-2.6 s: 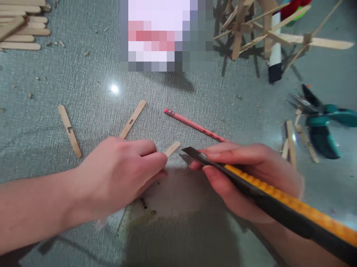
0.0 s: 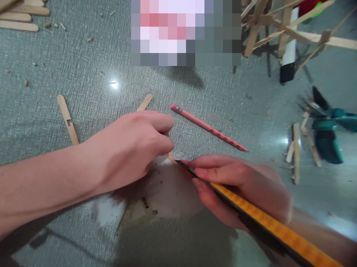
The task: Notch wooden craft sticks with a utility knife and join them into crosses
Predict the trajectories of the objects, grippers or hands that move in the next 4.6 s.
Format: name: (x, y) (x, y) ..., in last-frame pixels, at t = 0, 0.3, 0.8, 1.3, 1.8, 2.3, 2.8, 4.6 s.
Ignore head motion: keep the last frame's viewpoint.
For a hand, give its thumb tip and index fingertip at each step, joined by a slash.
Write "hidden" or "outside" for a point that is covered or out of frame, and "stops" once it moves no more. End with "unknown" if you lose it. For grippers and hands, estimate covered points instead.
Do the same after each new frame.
yellow and black utility knife: (257, 221) (255, 220) (247, 224) (264, 220) (282, 216) (297, 212) (285, 214) (257, 229)
wooden craft stick: (172, 158) (172, 159) (174, 162) (174, 161) (174, 159) (177, 156) (178, 148) (172, 159)
left hand: (156, 144)/(158, 161) (161, 144)/(160, 160) (165, 148)/(161, 161) (153, 148)/(160, 161) (157, 149)/(159, 160) (168, 156)/(159, 158) (164, 149)/(163, 151) (160, 174)/(154, 178)
right hand: (196, 176)/(194, 181) (195, 175)/(191, 176) (189, 172)/(189, 185) unknown

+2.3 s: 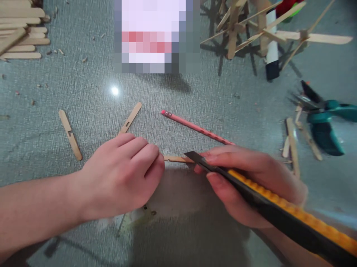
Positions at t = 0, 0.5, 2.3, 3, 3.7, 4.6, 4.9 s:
yellow and black utility knife: (273, 205) (260, 207) (241, 223) (230, 221) (225, 225) (221, 225) (220, 224)
wooden craft stick: (169, 159) (170, 151) (165, 162) (164, 158) stops
left hand: (160, 159)/(154, 161) (156, 153)/(158, 154) (155, 176)/(150, 180) (158, 186)/(155, 191) (162, 188)/(165, 172) (162, 190)/(165, 175) (160, 188)/(159, 185)
right hand: (206, 174)/(205, 165) (196, 168)/(190, 163) (187, 185)/(177, 183) (183, 182)/(177, 180) (178, 182)/(173, 180) (178, 184)/(173, 181) (177, 182)/(171, 180)

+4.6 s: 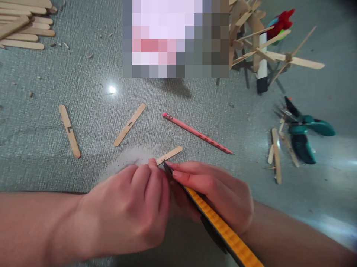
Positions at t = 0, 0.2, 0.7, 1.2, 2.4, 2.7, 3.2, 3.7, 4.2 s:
yellow and black utility knife: (218, 224) (217, 223) (212, 224) (207, 223) (212, 219) (212, 218) (212, 217) (210, 219) (212, 221)
left hand: (162, 190)/(164, 176) (159, 188)/(157, 186) (160, 186)/(163, 173) (161, 188)/(161, 180) (155, 179)/(154, 177) (156, 181)/(155, 179) (156, 179)/(155, 179) (156, 180)/(155, 178) (156, 182)/(155, 180)
right hand: (177, 185)/(173, 182) (175, 183)/(171, 180) (181, 189)/(169, 185) (179, 190)/(167, 185) (174, 182)/(167, 178) (172, 183)/(166, 178) (172, 181)/(166, 179) (172, 180)/(169, 179) (173, 180)/(170, 183)

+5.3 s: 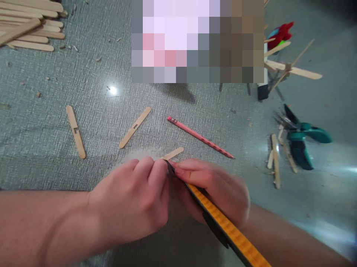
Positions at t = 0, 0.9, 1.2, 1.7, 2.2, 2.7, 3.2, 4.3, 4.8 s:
yellow and black utility knife: (224, 224) (254, 226) (270, 213) (265, 222) (284, 214) (284, 218) (242, 227) (239, 219) (238, 219)
wooden craft stick: (167, 157) (166, 157) (162, 163) (167, 171) (188, 158) (168, 180) (167, 171) stops
left hand: (160, 185)/(159, 185) (157, 177)/(151, 182) (161, 153)/(176, 151) (165, 160)/(156, 161) (169, 163)/(183, 160) (173, 172)/(162, 163) (160, 155)/(158, 167) (155, 154)/(158, 170) (156, 153)/(156, 170)
right hand: (178, 180)/(174, 180) (189, 177)/(189, 177) (200, 173)/(203, 167) (199, 180)/(198, 176) (211, 173)/(218, 166) (215, 181)/(219, 180) (187, 187)/(181, 186) (189, 183)/(185, 183) (188, 181)/(184, 184)

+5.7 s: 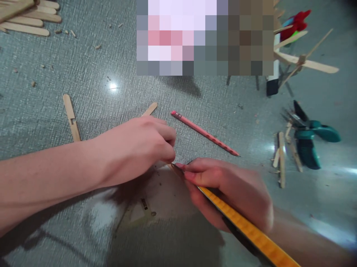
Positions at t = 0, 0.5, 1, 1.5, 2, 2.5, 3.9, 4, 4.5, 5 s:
yellow and black utility knife: (240, 224) (248, 223) (246, 223) (240, 224) (243, 222) (240, 223) (244, 226) (248, 225) (269, 216) (249, 224)
left hand: (165, 149)/(164, 167) (166, 147)/(164, 167) (160, 147)/(167, 165) (162, 149)/(165, 168) (164, 148)/(166, 166) (162, 148)/(166, 166) (166, 150)/(166, 165) (168, 151)/(166, 164) (167, 148)/(165, 160) (170, 151)/(165, 160)
right hand: (189, 183)/(189, 189) (192, 179)/(189, 186) (191, 179)/(187, 185) (192, 184)/(190, 190) (193, 180)/(189, 185) (190, 181)/(187, 185) (195, 183)/(192, 189) (195, 184)/(190, 188) (203, 179)/(204, 176) (193, 181)/(186, 183)

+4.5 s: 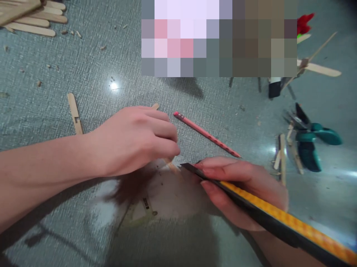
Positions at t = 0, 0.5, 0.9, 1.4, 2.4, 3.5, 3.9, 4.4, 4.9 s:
yellow and black utility knife: (271, 217) (250, 224) (250, 217) (256, 197) (245, 205) (253, 204) (256, 198) (255, 203) (264, 223)
wooden craft stick: (172, 166) (172, 165) (171, 165) (167, 170) (167, 172) (168, 170) (164, 172) stops
left hand: (169, 148)/(167, 161) (172, 151)/(167, 160) (163, 152)/(163, 163) (163, 155)/(159, 165) (166, 154)/(162, 163) (164, 150)/(162, 162) (167, 147)/(164, 163) (164, 147)/(161, 164) (167, 152)/(159, 165)
right hand: (205, 179)/(206, 177) (194, 181)/(189, 183) (193, 185)/(185, 184) (192, 181)/(186, 184) (193, 194)/(186, 190) (193, 183)/(184, 184) (192, 187)/(185, 186) (189, 188)/(181, 188) (189, 192)/(182, 192)

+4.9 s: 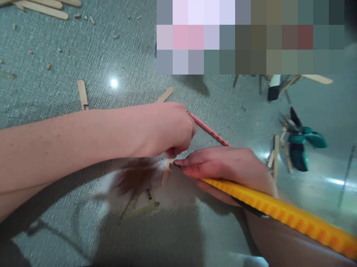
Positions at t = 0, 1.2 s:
yellow and black utility knife: (268, 207) (284, 213)
wooden craft stick: (169, 165) (173, 157)
left hand: (172, 145)/(164, 157) (166, 162)/(192, 152)
right hand: (195, 182)/(188, 181) (212, 171)/(212, 169)

